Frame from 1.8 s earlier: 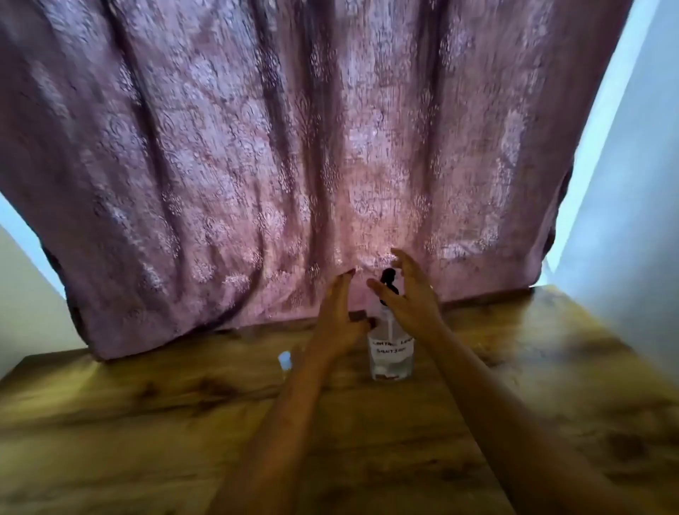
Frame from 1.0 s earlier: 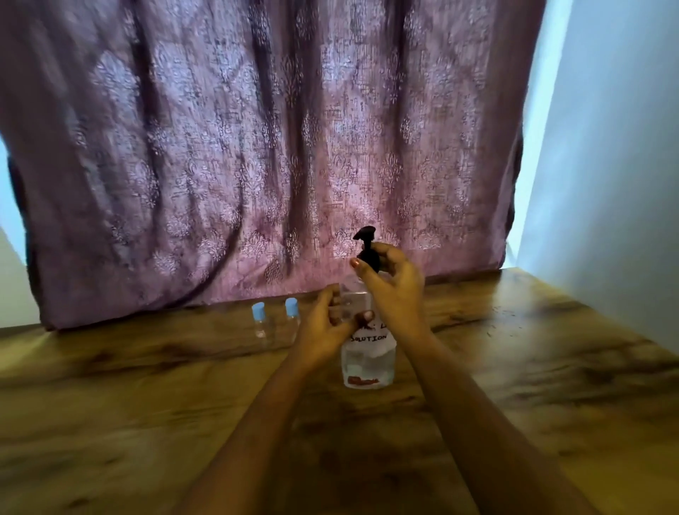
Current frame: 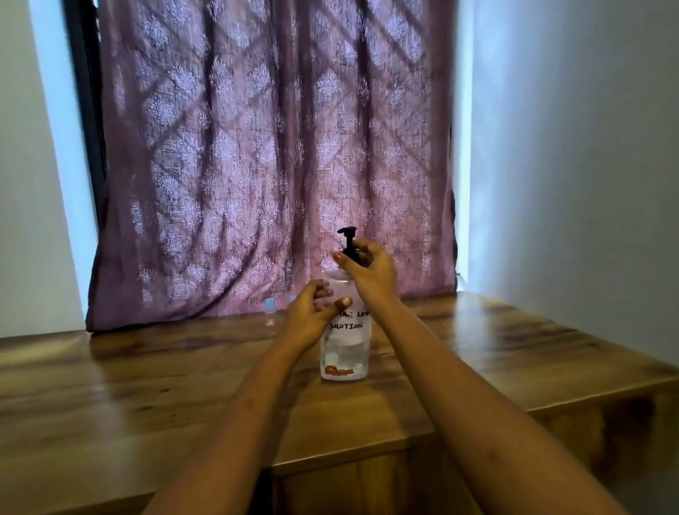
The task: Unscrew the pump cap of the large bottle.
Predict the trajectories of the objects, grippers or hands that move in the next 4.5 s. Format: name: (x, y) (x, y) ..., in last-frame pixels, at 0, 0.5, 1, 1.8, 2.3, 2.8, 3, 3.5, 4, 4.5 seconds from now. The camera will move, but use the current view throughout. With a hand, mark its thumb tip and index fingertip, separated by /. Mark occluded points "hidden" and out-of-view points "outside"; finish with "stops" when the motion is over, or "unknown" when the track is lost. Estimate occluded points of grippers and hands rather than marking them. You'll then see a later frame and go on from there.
large clear labeled solution bottle: (347, 327) (348, 310) stops
left hand: (348, 297)/(329, 281) (348, 304)/(337, 286) (355, 318)/(346, 293) (358, 317)/(346, 292) (357, 318)/(344, 292) (357, 319)/(342, 290) (355, 318)/(342, 288) (355, 319)/(340, 288) stops
right hand: (334, 254)/(348, 244) (339, 260)/(347, 249) (347, 260)/(347, 251) (343, 256)/(350, 255) (348, 255)/(345, 253) (347, 252)/(346, 248) (343, 256)/(347, 251) (351, 252)/(346, 252) (354, 248)/(349, 249) (343, 254)/(354, 247)

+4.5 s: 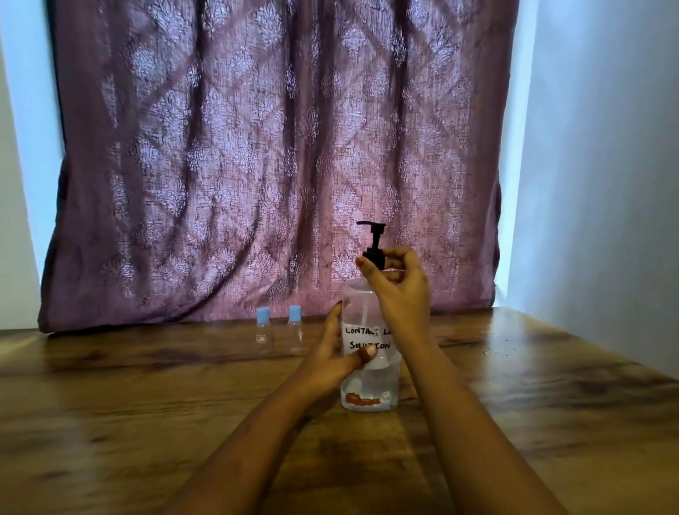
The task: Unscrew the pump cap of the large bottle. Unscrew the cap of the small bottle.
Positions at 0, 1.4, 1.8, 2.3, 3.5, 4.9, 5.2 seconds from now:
large clear labeled solution bottle: (370, 344) (370, 338) (367, 341) (355, 382) (371, 343) (432, 330) (432, 330)
black pump cap with tube: (373, 256) (384, 234) (421, 133) (257, 253) (303, 408) (333, 397) (342, 396)
left hand: (374, 350)/(351, 299) (370, 344)/(355, 305) (363, 338)/(330, 291) (225, 322)/(227, 312) (301, 366)/(298, 357) (274, 337)/(279, 338) (269, 338)/(274, 337)
right hand: (363, 258)/(379, 249) (383, 238)/(379, 224) (417, 137)/(423, 117) (266, 258)/(234, 232) (358, 340)/(425, 273) (300, 395)/(314, 407) (304, 340)/(310, 347)

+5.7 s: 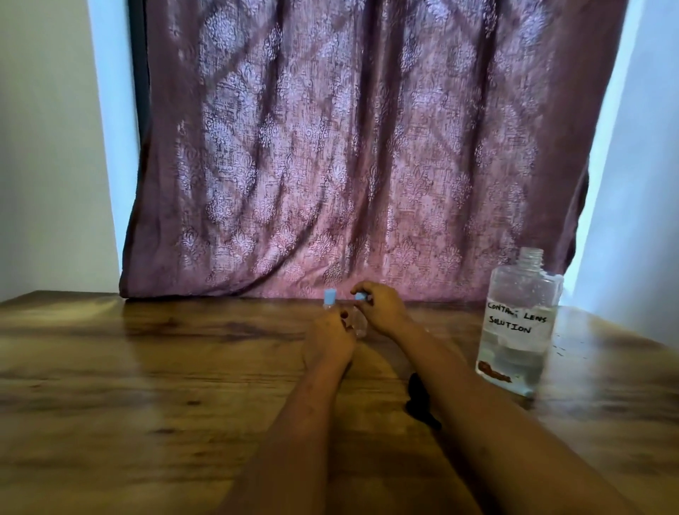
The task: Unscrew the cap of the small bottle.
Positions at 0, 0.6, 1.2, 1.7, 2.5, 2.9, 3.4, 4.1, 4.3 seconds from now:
small clear bottle: (360, 320) (380, 335) (381, 349) (383, 350) (384, 350) (385, 352) (382, 349) stops
small light blue cap: (361, 296) (382, 314) (383, 321) (384, 321) (384, 321) (385, 321) (386, 321) (407, 335) (399, 355)
left hand: (348, 322)/(347, 314) (397, 338)/(387, 325) (381, 353)/(389, 342) (384, 352)/(391, 336) (387, 349)/(395, 340) (389, 349)/(396, 338) (390, 351)/(385, 336) (383, 361)/(380, 332) (379, 362)/(378, 334)
right hand: (356, 302)/(352, 290) (376, 316)/(376, 309) (378, 322)/(370, 314) (381, 326)/(372, 318) (368, 325)/(376, 311) (368, 327)/(375, 314) (374, 326)/(371, 313) (404, 330)/(406, 327) (393, 355)/(400, 347)

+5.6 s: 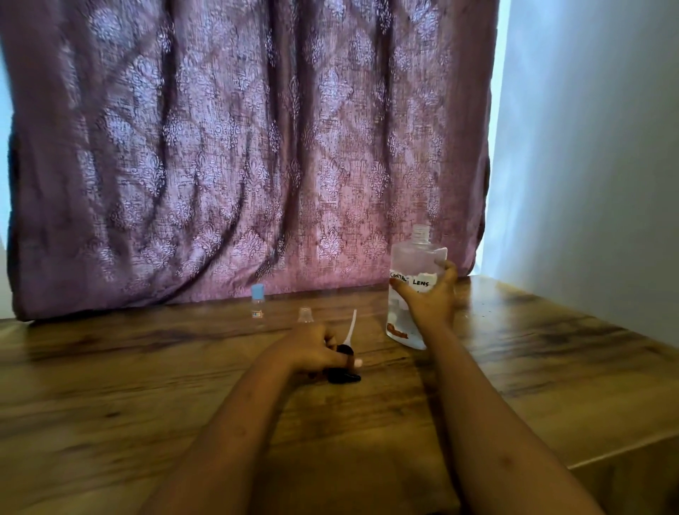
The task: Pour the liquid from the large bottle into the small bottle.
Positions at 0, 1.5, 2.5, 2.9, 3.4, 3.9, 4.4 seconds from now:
large clear labeled solution bottle: (416, 291) (409, 296) (367, 302) (368, 299) (366, 295) (366, 291) (367, 289)
black pump cap with tube: (344, 356) (433, 356) stops
small clear bottle: (306, 320) (309, 330) (304, 335) stops
left hand: (360, 366)/(332, 357) (322, 334)/(314, 328) (305, 341)/(309, 329) (306, 343)/(310, 332) (308, 341)/(312, 332) (307, 342)/(309, 335) (307, 345)/(308, 337)
right hand: (392, 280)/(433, 261) (386, 289)/(410, 268) (357, 321)/(346, 274) (361, 313)/(342, 275) (364, 306)/(339, 271) (366, 301)/(338, 272) (367, 301)/(340, 272)

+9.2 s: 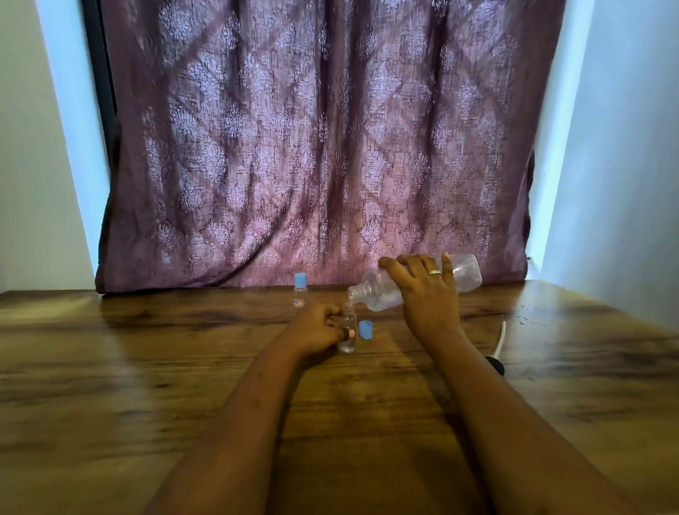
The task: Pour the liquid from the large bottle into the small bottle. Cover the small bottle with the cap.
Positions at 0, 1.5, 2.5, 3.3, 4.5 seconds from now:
right hand: (414, 296)/(387, 263) (418, 298)/(387, 263) (418, 297)/(388, 262) (389, 281)/(442, 235) (364, 333)/(361, 329)

